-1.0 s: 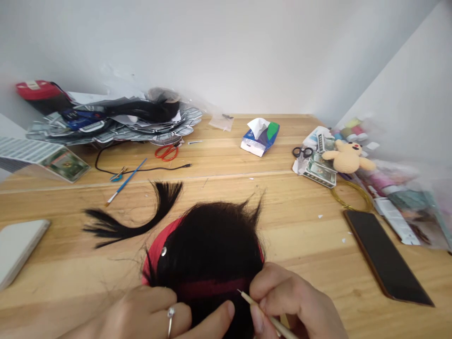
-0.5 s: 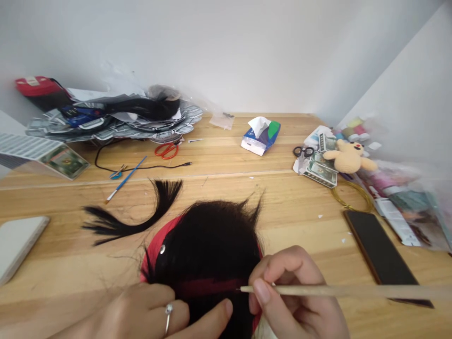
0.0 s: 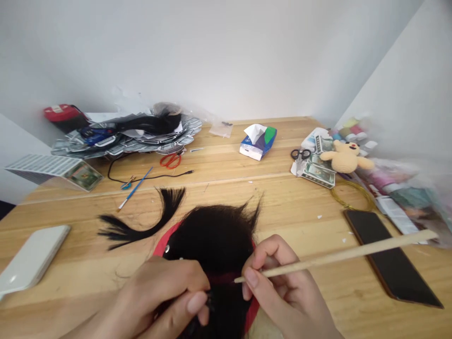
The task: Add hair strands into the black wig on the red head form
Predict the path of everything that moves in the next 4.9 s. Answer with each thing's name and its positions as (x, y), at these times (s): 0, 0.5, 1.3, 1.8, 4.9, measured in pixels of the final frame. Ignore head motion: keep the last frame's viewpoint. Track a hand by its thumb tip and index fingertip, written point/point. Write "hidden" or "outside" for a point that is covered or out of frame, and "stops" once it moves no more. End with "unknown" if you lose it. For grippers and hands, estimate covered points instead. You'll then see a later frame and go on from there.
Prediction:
wooden-handled ventilating hook: (333, 257) (336, 261) (321, 247) (311, 244) hidden
small bundle of black hair strands: (191, 307) (163, 299) (125, 287) hidden (193, 286)
left hand: (213, 294)/(214, 306) (214, 276)/(208, 310) (201, 304)/(207, 317) (166, 306)/outside (195, 279)/(200, 309)

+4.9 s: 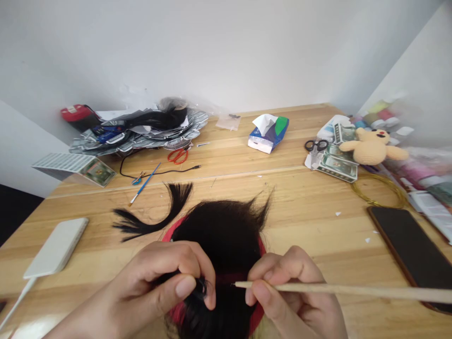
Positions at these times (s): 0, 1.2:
left hand: (198, 278)/(204, 309) (202, 286)/(197, 317)

